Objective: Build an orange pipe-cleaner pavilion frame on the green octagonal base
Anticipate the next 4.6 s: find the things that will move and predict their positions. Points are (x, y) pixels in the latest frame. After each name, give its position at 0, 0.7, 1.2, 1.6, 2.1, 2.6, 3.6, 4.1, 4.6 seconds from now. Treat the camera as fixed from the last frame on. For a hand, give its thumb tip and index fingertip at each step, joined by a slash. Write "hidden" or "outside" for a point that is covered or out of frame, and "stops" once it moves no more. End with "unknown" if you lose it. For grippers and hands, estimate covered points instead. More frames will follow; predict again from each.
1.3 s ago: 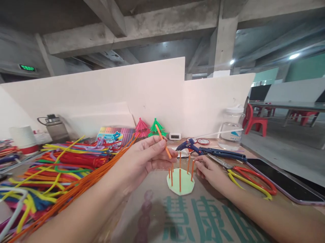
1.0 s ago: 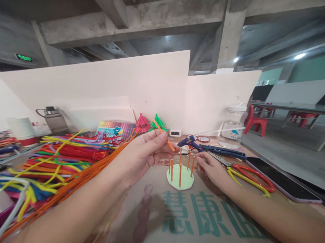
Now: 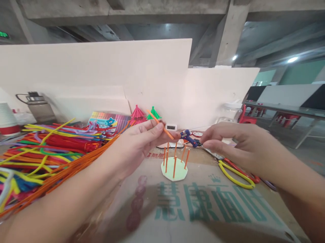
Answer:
short orange pipe-cleaner post: (160, 125) (178, 146) (175, 147) (164, 134) (155, 125) (152, 122) (155, 126) stops
blue hot glue gun: (188, 136) (188, 136) (188, 136) (188, 136) (185, 136) (184, 134) (203, 135) hidden hidden
left hand: (168, 122)/(170, 132) (187, 152)/(188, 161) (180, 138)/(178, 145) (165, 124)/(164, 130) (152, 114)/(155, 119) (149, 112)/(152, 119) (151, 119)/(153, 125) (151, 118)/(153, 123) (151, 117)/(150, 123)
right hand: (202, 139)/(206, 150) (178, 164)/(183, 172) (178, 166)/(185, 176) (196, 145)/(200, 155) (194, 140)/(192, 136) (184, 139)/(185, 139) (196, 138)/(193, 147) unknown

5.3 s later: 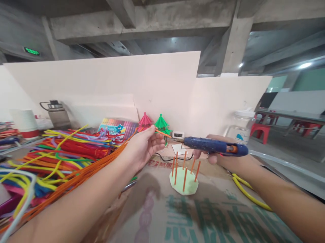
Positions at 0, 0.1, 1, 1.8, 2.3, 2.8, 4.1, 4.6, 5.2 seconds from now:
blue hot glue gun: (214, 146) (215, 146) (215, 145) (215, 145) (214, 145) (212, 143) (213, 142) (201, 142) (190, 142)
left hand: (154, 128)/(159, 133) (154, 127)/(159, 133) (156, 129)/(162, 134) (156, 129)/(162, 135) (157, 129)/(162, 135) (158, 130)/(164, 136) (157, 129)/(163, 133) (152, 121)/(158, 127) (156, 122)/(162, 130)
right hand: (201, 158)/(201, 156) (202, 158)/(204, 158) (198, 155)/(209, 158) (198, 156)/(210, 157) (199, 156)/(209, 157) (197, 152)/(207, 155) (207, 148)/(205, 156) (196, 144)/(199, 148) (191, 151)/(193, 147)

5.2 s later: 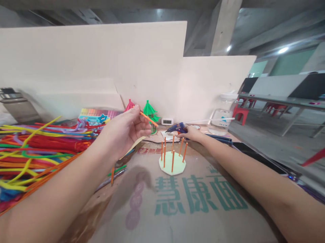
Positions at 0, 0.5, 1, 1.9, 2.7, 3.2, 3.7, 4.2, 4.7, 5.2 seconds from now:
short orange pipe-cleaner post: (148, 118) (168, 144) (180, 145) (190, 150) (187, 161) stops
left hand: (138, 108)/(145, 116) (172, 134)/(168, 140) (185, 149)/(184, 148) (169, 168)/(166, 140) (172, 173)/(172, 148) (173, 174)/(174, 151) (172, 173)/(172, 146) stops
right hand: (179, 136)/(180, 133) (194, 129)/(193, 135) (177, 157)/(179, 161) (187, 147)/(191, 152) (183, 162)/(187, 166) stops

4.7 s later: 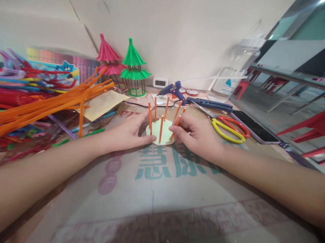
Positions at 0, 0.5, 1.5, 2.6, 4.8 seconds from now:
short orange pipe-cleaner post: (176, 128) (175, 127) (175, 127) (166, 126) (170, 127)
left hand: (156, 137)/(159, 109) (158, 138)/(158, 109) (158, 138)/(159, 109) (151, 128)/(150, 101) (155, 139)/(155, 106)
right hand: (170, 127)/(175, 132) (170, 127)/(175, 132) (169, 128)/(174, 133) (184, 109)/(180, 108) (185, 116)/(188, 115)

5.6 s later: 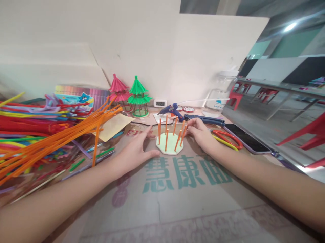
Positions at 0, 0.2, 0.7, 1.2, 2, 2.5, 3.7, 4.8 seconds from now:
long orange pipe cleaner: hidden hidden hidden (99, 128) (168, 78) (160, 100) (140, 84) (108, 119)
left hand: (160, 152)/(154, 125) (162, 152)/(159, 129) (150, 135)/(144, 115) (104, 128)/(94, 132) (135, 103)/(128, 117) (121, 100)/(120, 110) (85, 85)/(86, 96) (96, 121)/(93, 118)
right hand: (186, 128)/(188, 125) (184, 129)/(187, 126) (183, 128)/(186, 126) (184, 127)/(185, 127) (229, 59)/(208, 68) (212, 96)/(196, 101) (227, 77)/(225, 85) (214, 97)/(209, 101)

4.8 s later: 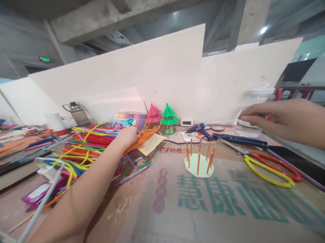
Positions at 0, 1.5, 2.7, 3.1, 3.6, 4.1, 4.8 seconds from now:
medium orange pipe cleaner: hidden (197, 147) (322, 119) (221, 139) (217, 140) (215, 147) (222, 147)
left hand: (140, 137)/(138, 135) (189, 144)/(189, 144) (194, 140)/(196, 144) (196, 137)/(198, 136) (198, 143)/(200, 145) (201, 151)/(202, 148) (205, 154)/(203, 151)
right hand: (244, 120)/(241, 122) (213, 146)/(206, 149) (293, 109)/(282, 129) (220, 139)/(210, 141) (224, 142)/(215, 143) (217, 149)/(212, 149) (214, 151)/(211, 152)

